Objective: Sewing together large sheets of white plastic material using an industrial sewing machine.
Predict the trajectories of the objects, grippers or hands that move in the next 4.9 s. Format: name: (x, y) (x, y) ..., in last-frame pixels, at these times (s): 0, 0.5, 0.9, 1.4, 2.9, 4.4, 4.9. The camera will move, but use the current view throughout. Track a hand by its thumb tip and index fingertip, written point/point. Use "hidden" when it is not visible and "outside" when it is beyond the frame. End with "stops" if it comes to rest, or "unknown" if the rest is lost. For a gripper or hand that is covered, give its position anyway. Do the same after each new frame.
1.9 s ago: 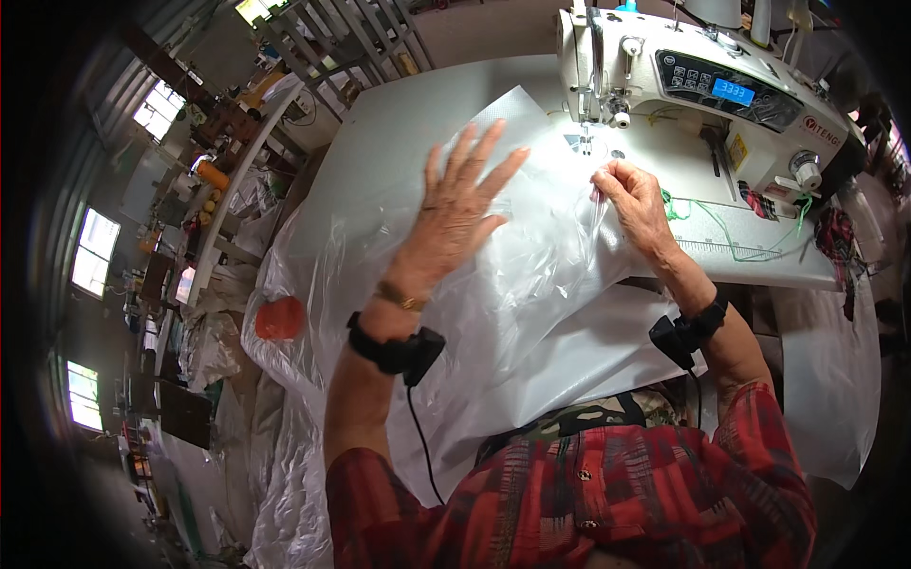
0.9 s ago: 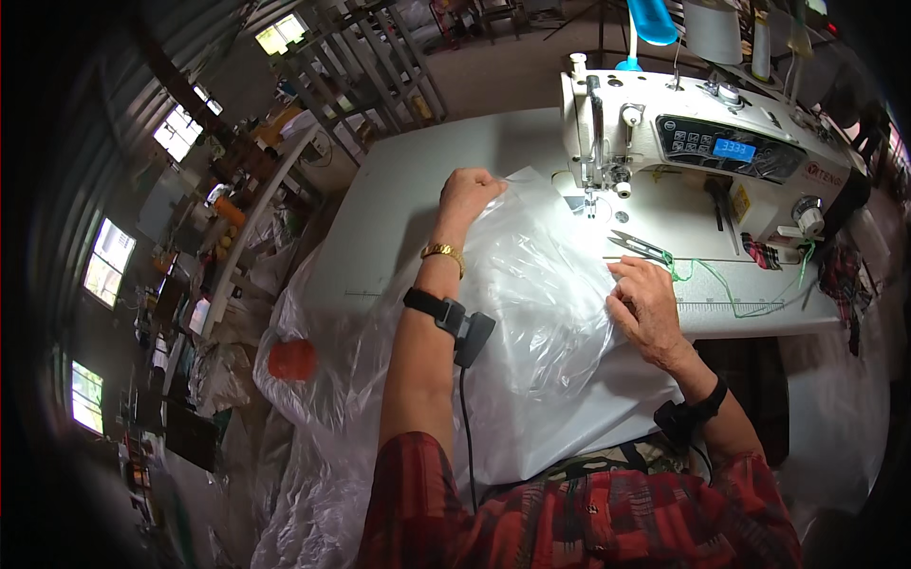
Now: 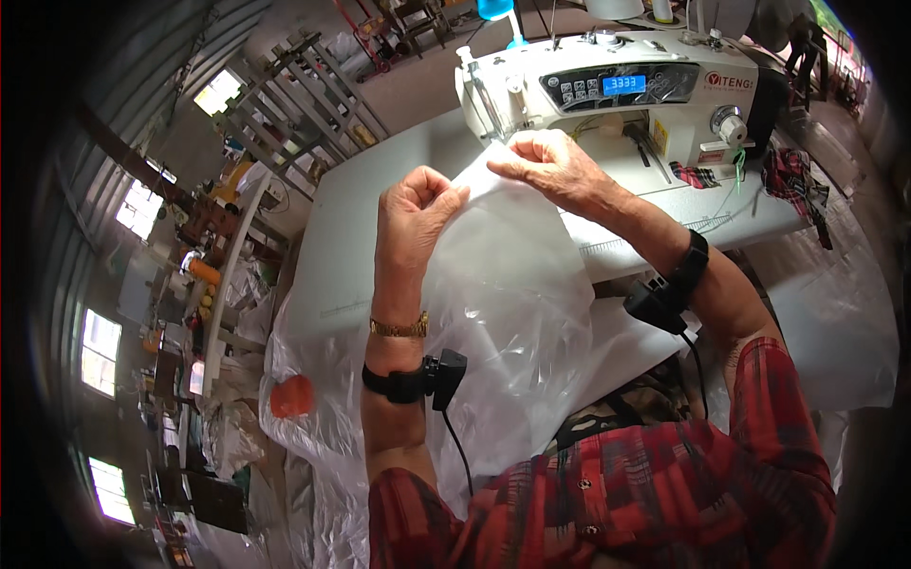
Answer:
clear plastic film sheet: (484, 327) (473, 341) (480, 335) (481, 331) (514, 310) (510, 299) (509, 299)
white woven plastic sheet: (520, 327) (501, 350) (509, 334) (519, 335) (547, 327) stops
left hand: (463, 188)/(453, 198) (500, 182)/(467, 161) (479, 192)/(471, 207) (488, 186)/(491, 202) (526, 193)/(522, 193) (523, 220)/(521, 195) (517, 210)/(517, 191)
right hand: (491, 166)/(516, 178) (488, 160)/(492, 162) (490, 201)/(504, 200) (523, 233)/(519, 214) (538, 209)/(540, 206) (533, 211)/(528, 199) (534, 206)/(531, 200)

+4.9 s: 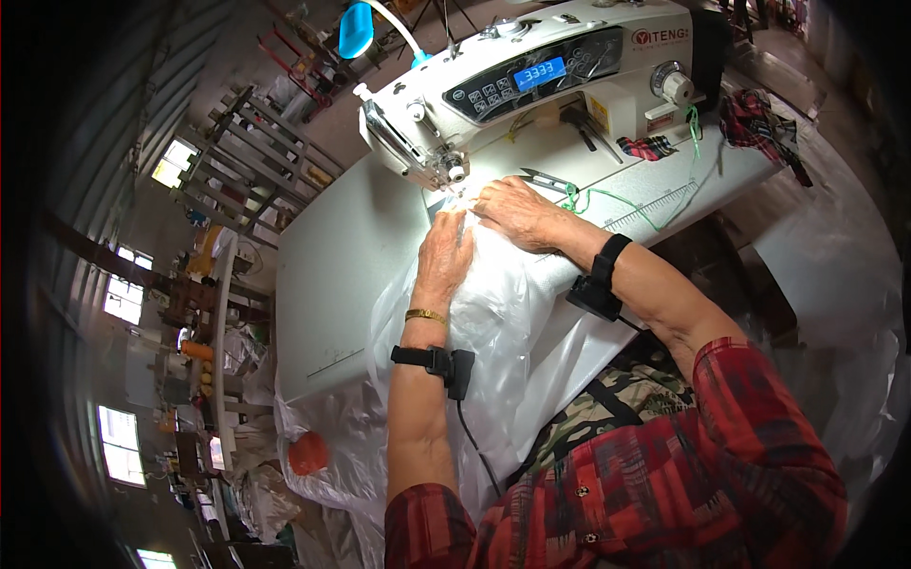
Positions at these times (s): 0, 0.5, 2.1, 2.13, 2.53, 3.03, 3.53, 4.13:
clear plastic film sheet: (484, 320) (451, 339) (335, 310) (332, 310) (333, 321) (352, 354) (380, 402) (388, 370)
white woven plastic sheet: (520, 349) (496, 381) (409, 361) (406, 355) (409, 364) (401, 388) (412, 393) (418, 389)
left hand: (468, 231)/(464, 211) (424, 346)/(377, 320) (236, 377)/(196, 352) (232, 375)/(193, 347) (351, 390)/(326, 354) (434, 410)/(423, 395) (517, 468)/(498, 464) (338, 382)/(335, 382)
right hand: (484, 222)/(480, 216) (565, 292)/(564, 282) (543, 385)/(540, 380) (535, 387)/(535, 382) (523, 369)/(513, 361) (541, 384)/(527, 373) (518, 406)/(514, 400) (508, 402)/(518, 388)

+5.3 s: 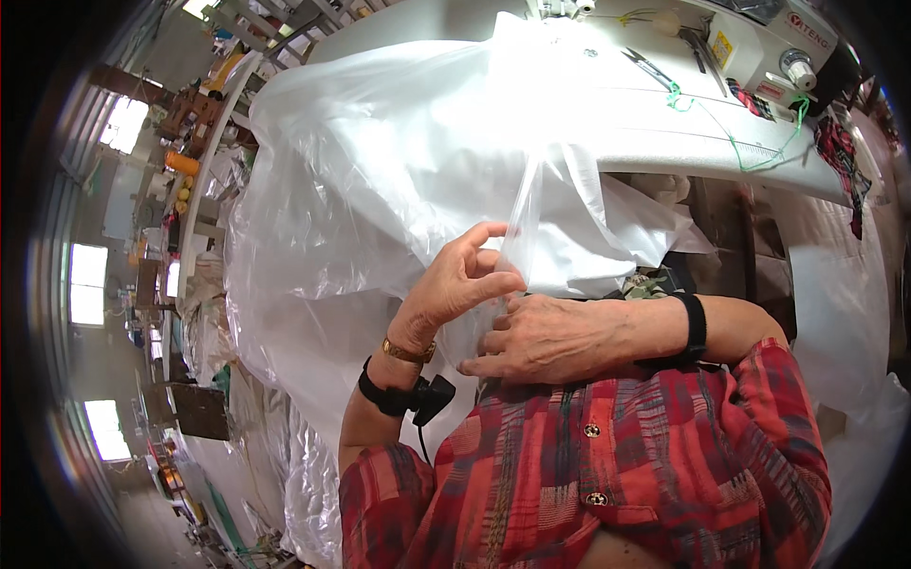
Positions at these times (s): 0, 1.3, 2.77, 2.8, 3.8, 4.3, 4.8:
clear plastic film sheet: (384, 206) (393, 212) (344, 143) (341, 142) (397, 169) (406, 123) (401, 109)
white woven plastic sheet: (434, 220) (459, 217) (421, 150) (418, 148) (434, 228) (436, 185) (417, 181)
left hand: (516, 266)/(514, 230) (498, 251)/(499, 254) (461, 204)/(451, 204) (470, 223)/(461, 222) (520, 288)/(530, 257) (528, 204)/(540, 191) (546, 112)/(550, 108)
right hand: (514, 373)/(500, 362) (601, 235)/(612, 227) (411, 284)/(397, 268) (410, 285)/(397, 270) (541, 111)/(549, 86) (542, 110)/(551, 86) (553, 93)/(549, 88)

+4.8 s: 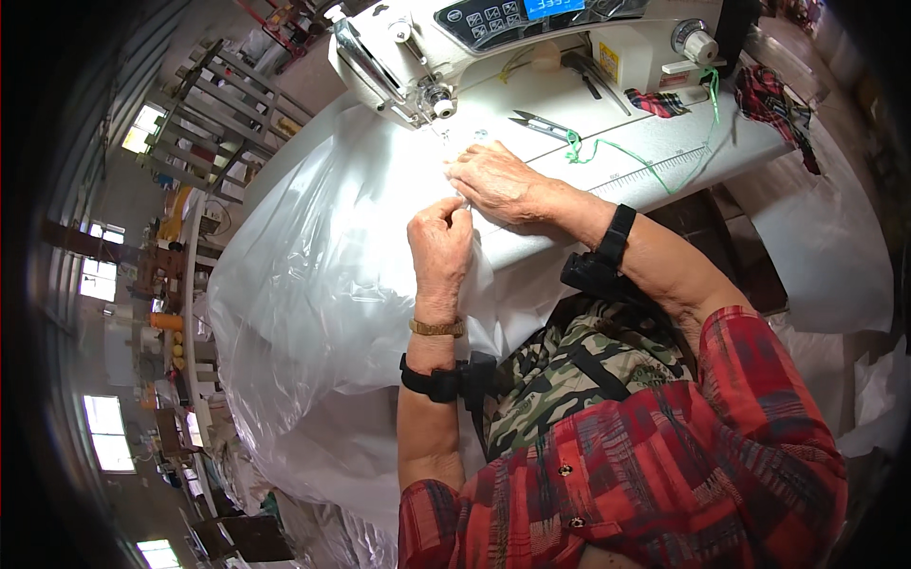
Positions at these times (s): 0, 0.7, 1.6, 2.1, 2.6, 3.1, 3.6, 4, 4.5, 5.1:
clear plastic film sheet: (327, 277) (325, 310) (286, 366) (286, 366) (286, 366) (286, 366) (286, 366) (294, 393) (329, 371) (332, 396)
white woven plastic sheet: (370, 327) (387, 371) (386, 365) (374, 367) (381, 372) (399, 384) (349, 445) (349, 445) (375, 426) (370, 449)
left hand: (459, 217)/(463, 206) (470, 325)/(461, 297) (462, 384)/(465, 383) (447, 342)/(458, 317) (364, 403)/(362, 387) (375, 474)/(375, 489) (341, 440)/(333, 434) (443, 369)/(440, 363) (469, 343)/(474, 343) (495, 344)/(493, 341)
right hand: (460, 189)/(457, 182) (491, 301)/(476, 281) (533, 345)/(538, 358) (492, 384)/(482, 389) (509, 360)/(504, 365) (544, 361)/(561, 358) (411, 322)/(424, 325) (447, 378)/(442, 383) (523, 330)/(518, 311) (515, 377)/(534, 374)

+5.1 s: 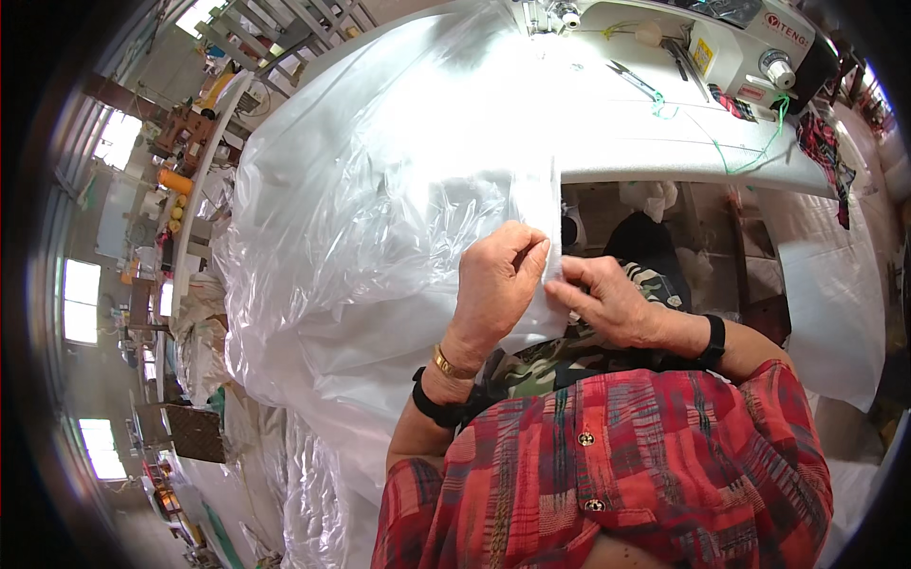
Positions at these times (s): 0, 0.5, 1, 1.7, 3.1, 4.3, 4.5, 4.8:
clear plastic film sheet: (384, 199) (389, 193) (382, 172) (372, 190) (399, 125) (340, 148) (336, 136) (355, 121)
white woven plastic sheet: (406, 270) (401, 260) (400, 218) (396, 248) (427, 149) (436, 236) (428, 226) (428, 226)
left hand: (542, 243)/(539, 242) (523, 261)/(519, 269) (510, 244)/(511, 245) (549, 289)/(548, 280) (546, 122)/(545, 133) (447, 220)/(435, 191) (395, 174)/(380, 147) (362, 155)/(352, 162)
right hand: (548, 286)/(565, 293) (518, 327)/(529, 321) (428, 249)/(428, 239) (560, 114)/(547, 111) (542, 101)/(550, 100) (581, 272)/(584, 290) (615, 249)/(623, 258) (523, 201)/(501, 166)

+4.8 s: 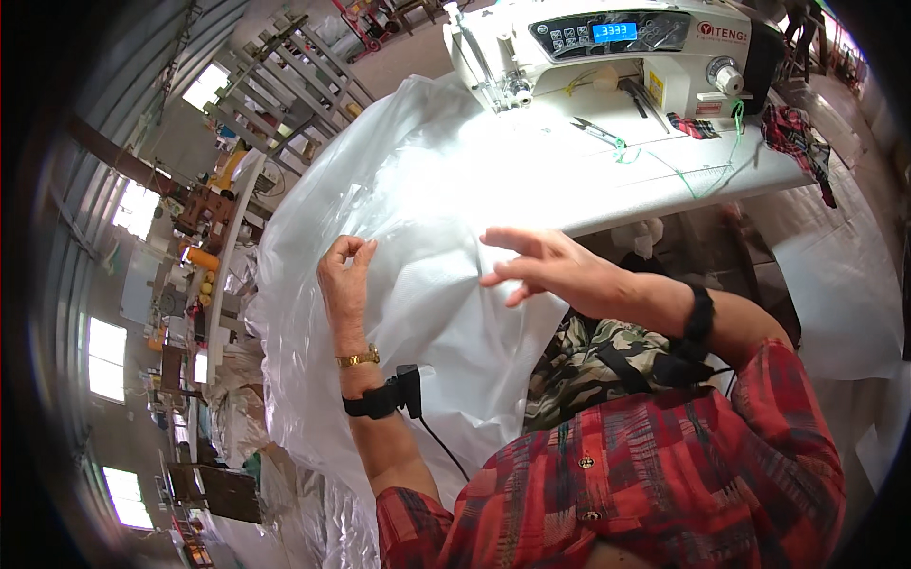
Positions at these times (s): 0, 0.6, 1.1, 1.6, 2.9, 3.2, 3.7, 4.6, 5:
clear plastic film sheet: (363, 213) (385, 257) (421, 299) (403, 310) (408, 315) (382, 260) (391, 298) (410, 248) (411, 228)
white woven plastic sheet: (427, 292) (427, 292) (427, 292) (427, 292) (433, 342) (410, 295) (420, 329) (440, 287) (435, 263)
left hand: (373, 241)/(365, 247) (381, 262)/(369, 270) (402, 237)/(393, 233) (513, 334)/(506, 325) (516, 342)/(515, 348) (466, 324)/(468, 317) (533, 361)/(528, 358) (540, 357)/(551, 334) (540, 320)/(551, 307)
right hand: (501, 270)/(486, 240) (461, 314)/(454, 328) (501, 452)/(516, 453) (523, 414)/(551, 396) (539, 397)/(547, 388) (428, 278)/(418, 262) (554, 230)/(552, 223) (519, 184)/(512, 172) (522, 174)/(529, 165)

